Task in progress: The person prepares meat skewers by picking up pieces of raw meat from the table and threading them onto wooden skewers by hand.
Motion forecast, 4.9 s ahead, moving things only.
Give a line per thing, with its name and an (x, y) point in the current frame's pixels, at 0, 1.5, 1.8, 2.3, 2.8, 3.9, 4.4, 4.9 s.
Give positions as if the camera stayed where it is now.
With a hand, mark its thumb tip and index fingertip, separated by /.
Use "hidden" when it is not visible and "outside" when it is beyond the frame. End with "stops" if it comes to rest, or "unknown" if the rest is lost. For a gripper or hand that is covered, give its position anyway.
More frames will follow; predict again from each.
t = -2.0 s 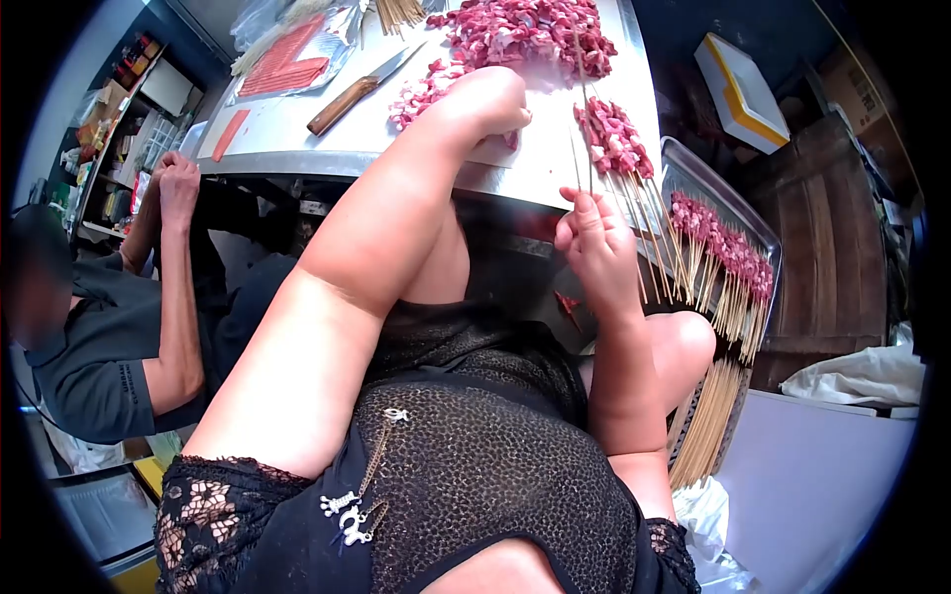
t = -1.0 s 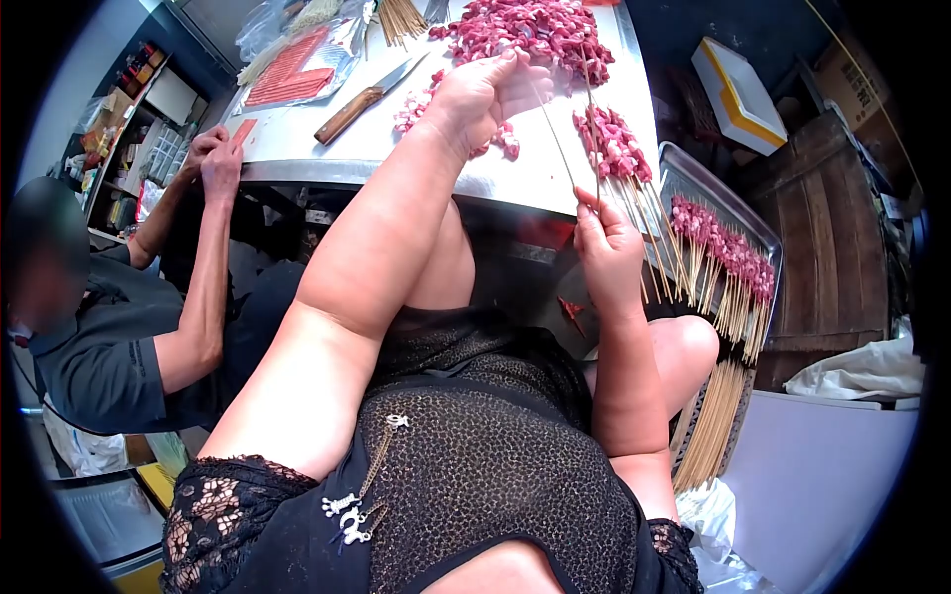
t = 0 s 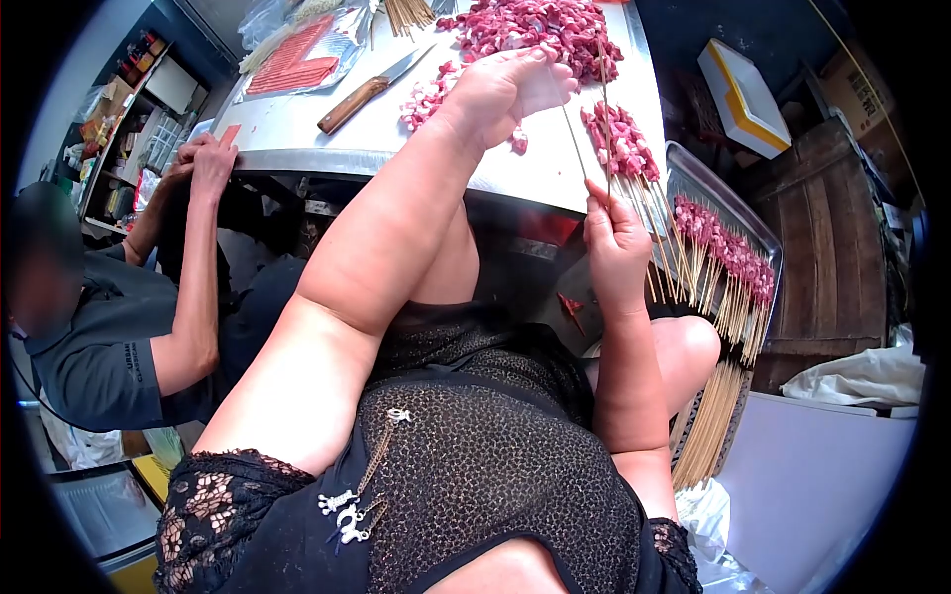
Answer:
wooden skewer: (572, 134) (565, 132) (576, 121) (593, 124) (549, 134) (555, 131) stops
wooden skewer: (606, 119) (603, 111) (617, 105) (639, 113) (592, 124) (593, 120) (597, 118) (600, 117)
piece of raw red meat: (548, 55) (547, 68) (573, 103) (593, 125) (548, 131) (554, 126) stops
piece of raw pink meat: hidden hidden hidden hidden (508, 57) (524, 56) (520, 42) (529, 54)
left hand: (533, 52)/(553, 60) (536, 61)/(557, 75) (572, 91)/(587, 109) (509, 138)/(520, 134) (508, 60)/(519, 61) (537, 64)/(545, 65) (508, 41)/(527, 43) (522, 55)/(538, 58)
right hand: (592, 204)/(588, 184) (583, 201)/(576, 182) (584, 191)/(576, 171) (601, 192)/(596, 170) (577, 208)/(568, 190) (580, 207)/(575, 188) unknown

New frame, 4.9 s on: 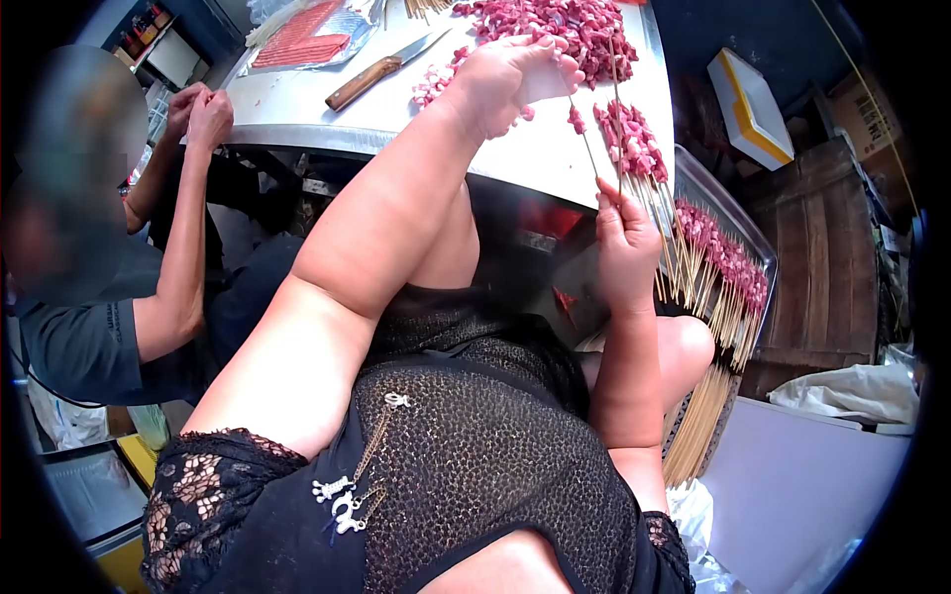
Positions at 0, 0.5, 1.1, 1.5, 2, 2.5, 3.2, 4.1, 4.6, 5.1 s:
wooden skewer: (578, 123) (581, 122) (581, 112) (553, 121) (607, 119) (609, 129) (594, 122) (599, 125) (600, 127) (590, 125)
wooden skewer: (618, 114) (619, 113) (623, 100) (581, 108) (651, 120) (652, 126) (636, 119) (640, 124) (642, 126) (632, 121)
piece of raw red meat: (575, 119) (578, 116) (583, 112) (593, 115) (607, 120) (609, 128) (594, 125) (599, 127) (599, 128) (590, 128)
piece of raw pink meat: (553, 46) (562, 55) (574, 82) (586, 83) (602, 85) (606, 87) (589, 85) (594, 89) (595, 89) (584, 89)
left hand: (547, 46)/(561, 51) (554, 52)/(571, 59) (577, 80)/(589, 88) (551, 35)/(578, 53) (529, 114)/(524, 106) (528, 69)/(527, 62) (531, 46)/(542, 49) (554, 41)/(540, 78) (559, 97)/(545, 94) (533, 39)/(542, 51)
right hand: (604, 201)/(601, 181) (604, 199)/(601, 179) (591, 178)/(586, 158) (566, 177)/(557, 157) (615, 193)/(609, 173) (615, 200)/(609, 182) (603, 200)/(597, 180) stops

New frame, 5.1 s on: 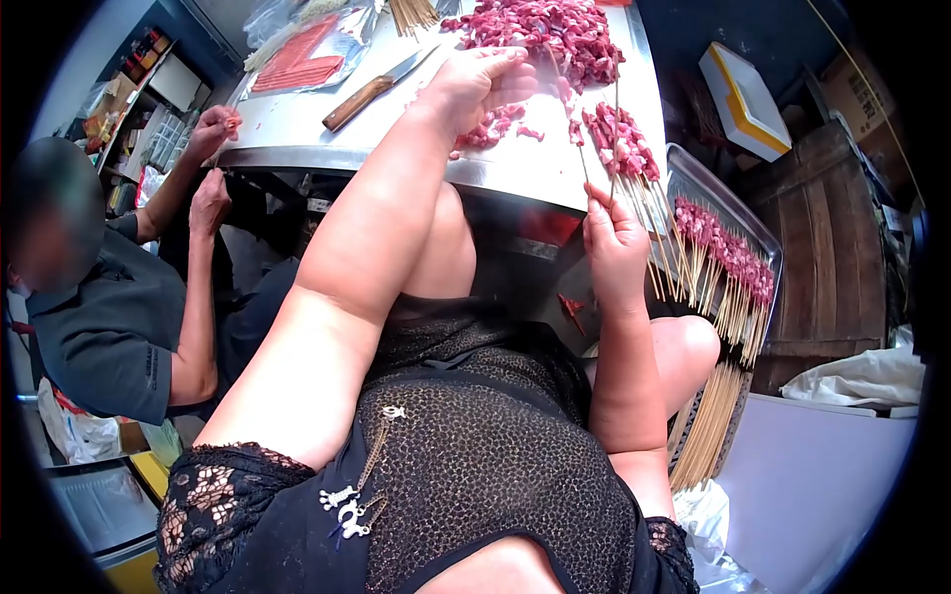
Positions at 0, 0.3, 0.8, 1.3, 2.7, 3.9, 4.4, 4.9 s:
wooden skewer: (575, 129) (579, 131) (570, 132) (552, 138) (563, 134) (553, 135) (572, 136) (568, 129)
wooden skewer: (617, 122) (619, 125) (612, 127) (591, 130) (600, 126) (596, 123) (618, 125) (613, 121)
piece of raw red meat: (575, 132) (579, 133) (570, 134) (555, 144) (566, 140) (555, 141) (575, 140) (571, 136)
piece of raw pink meat: (566, 94) (570, 96) (562, 101) (538, 105) (550, 106) (541, 107) (560, 108) (557, 106)
piece of raw red meat: hidden hidden (515, 50) (519, 47) (529, 50) (521, 43) (533, 42) (525, 40)
left hand: (513, 50)/(524, 60) (510, 69)/(524, 48) (516, 59)/(525, 56) (510, 48)/(520, 44) (519, 48)/(539, 52) (518, 43)/(530, 39) (503, 41)/(536, 41) (501, 39)/(531, 40)
right hand: (592, 205)/(585, 187) (594, 206)/(587, 188) (590, 209)/(584, 190) (581, 212)/(573, 199) (597, 208)/(593, 193) (581, 219)/(577, 201) (605, 222)/(601, 202) (598, 217)/(595, 197)

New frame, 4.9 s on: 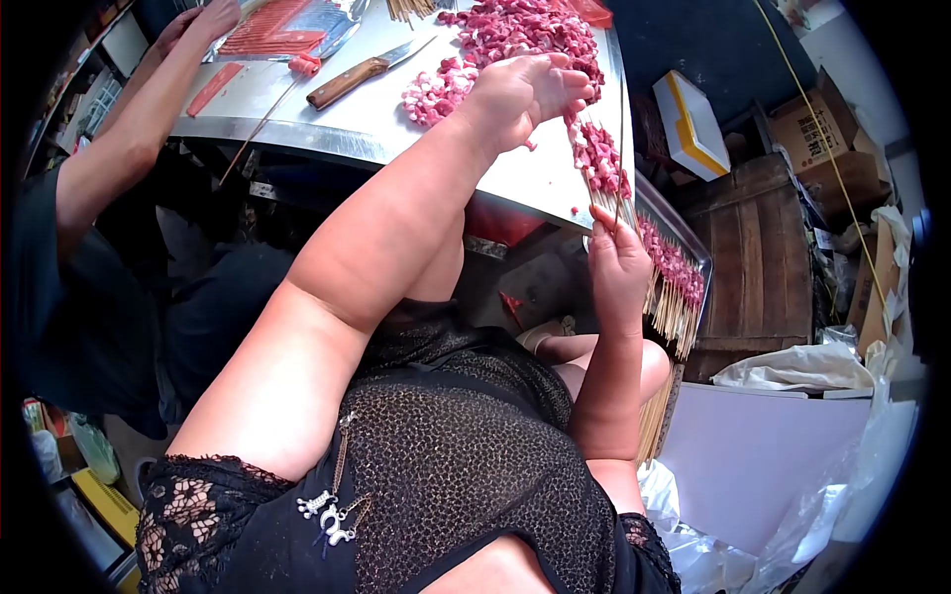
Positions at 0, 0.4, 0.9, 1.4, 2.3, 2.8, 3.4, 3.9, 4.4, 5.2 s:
wooden skewer: (578, 148) (576, 146) (561, 140) (547, 131) (548, 139) (548, 137) (555, 139) (574, 149) (545, 158) (606, 182)
wooden skewer: (620, 148) (617, 147) (607, 140) (596, 126) (598, 137) (597, 142) (600, 143) (624, 151) (586, 147) (577, 138)
piece of raw red meat: (580, 154) (577, 150) (561, 138) (545, 130) (548, 143) (548, 132) (556, 139) (576, 152) (549, 163) (613, 184)
piece of raw pink meat: (572, 126) (573, 125) (558, 120) (554, 121) (546, 123) hidden hidden hidden hidden hidden
piece of raw red meat: (562, 62) (562, 60) (556, 59) (543, 55) (543, 57) (549, 78) (561, 104) (577, 108) hidden hidden
left hand: (541, 56)/(565, 63) (545, 59)/(562, 64) (537, 55)/(562, 62) (528, 50)/(553, 56) (524, 48)/(550, 55) (536, 55)/(559, 62) (559, 73)/(578, 94) (561, 58)/(598, 108) (544, 64)/(570, 92) (520, 83)/(514, 80)
right hand: (595, 228)/(592, 210) (595, 224)/(591, 206) (575, 213)/(566, 196) (557, 204)/(554, 183) (554, 216)/(548, 200) (556, 209)/(540, 190) (559, 210)/(547, 194) (579, 212)/(568, 196) (550, 219)/(540, 203) (638, 200)/(621, 188)

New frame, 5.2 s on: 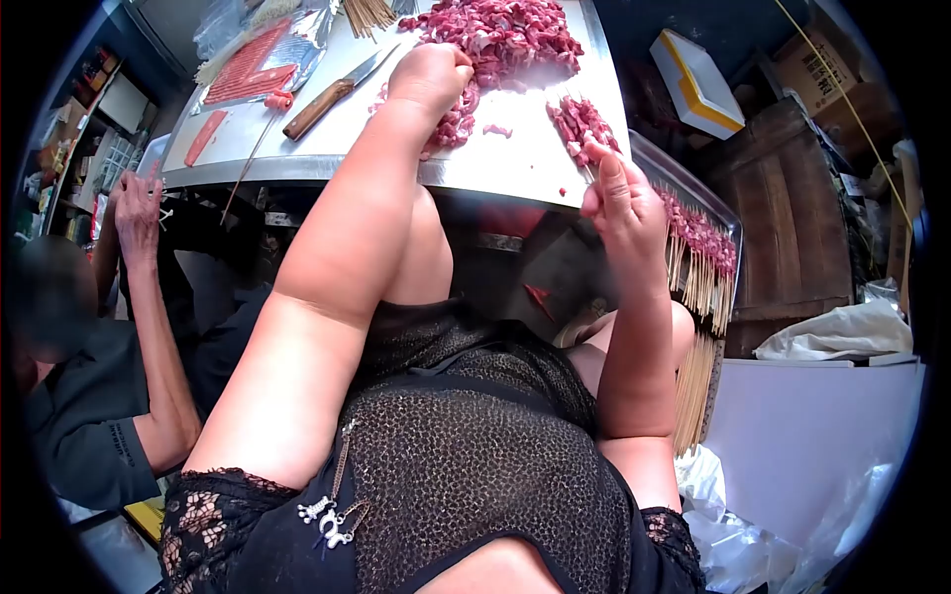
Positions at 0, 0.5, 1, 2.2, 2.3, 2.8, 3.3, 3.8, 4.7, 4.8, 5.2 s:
wooden skewer: (534, 112) (532, 108) (536, 110) (537, 117) (540, 118) (529, 116) (530, 119) (532, 117) (554, 90) (561, 88) (545, 104)
piece of raw red meat: hidden (480, 97) (503, 54) (515, 52) (528, 64) (498, 36) (501, 46) (512, 50) (557, 97) (565, 111) (551, 132)
left hand: (472, 70)/(468, 69) (480, 104)/(464, 103) (488, 49)/(512, 59) (504, 49)/(520, 52) (517, 61)/(534, 66) (503, 41)/(511, 40) (496, 45)/(513, 48) (499, 50)/(521, 53) (554, 98)/(571, 103) (560, 110)/(575, 113) (432, 50)/(426, 51)
right hand: (605, 164)/(588, 155) (559, 184)/(546, 183) (567, 181)/(560, 158) (564, 181)/(560, 154) (562, 181)/(558, 154) (561, 189)/(555, 167) (564, 188)/(559, 166) (557, 183)/(551, 165) (565, 158)/(555, 136) (571, 158)/(562, 135) (562, 176)/(554, 153)

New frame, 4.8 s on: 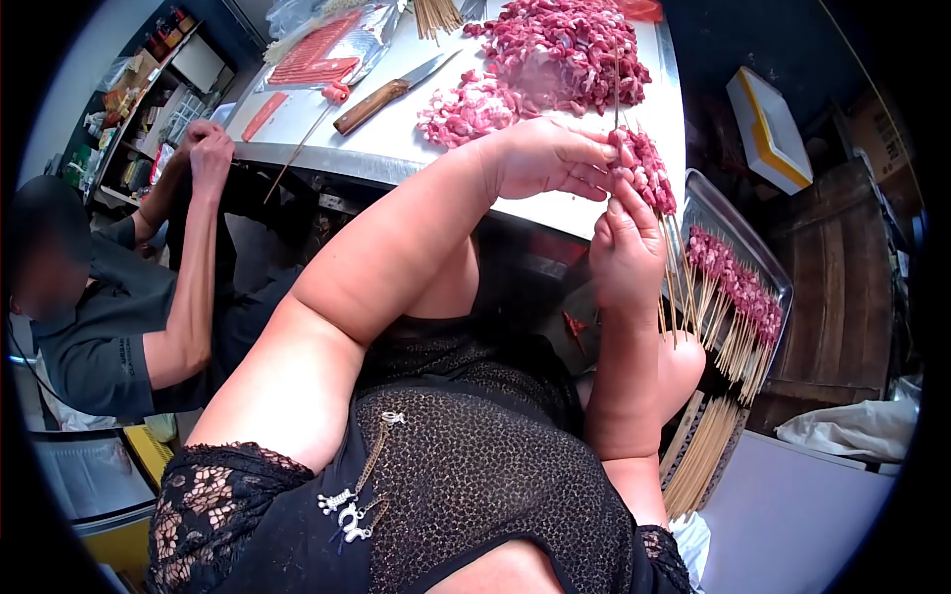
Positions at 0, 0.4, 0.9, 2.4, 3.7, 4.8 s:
wooden skewer: (617, 122) (599, 137) (587, 136) (571, 140) (593, 183) (596, 170)
piece of raw red meat: (617, 148) (601, 169) (591, 169) (577, 171) (604, 224) (605, 205)
piece of raw pink meat: hidden hidden (504, 65) (545, 55) (574, 121) (583, 131)
left hand: (610, 148)/(629, 152) (490, 62)/(484, 62) (507, 67)/(504, 69) (549, 59)/(569, 75) (565, 94)/(584, 112) (557, 71)/(582, 87)
right hand: (616, 202)/(612, 174) (606, 219)/(602, 193) (599, 220)/(593, 196) (583, 222)/(577, 198) (620, 276)/(607, 250) (615, 254)/(609, 231)

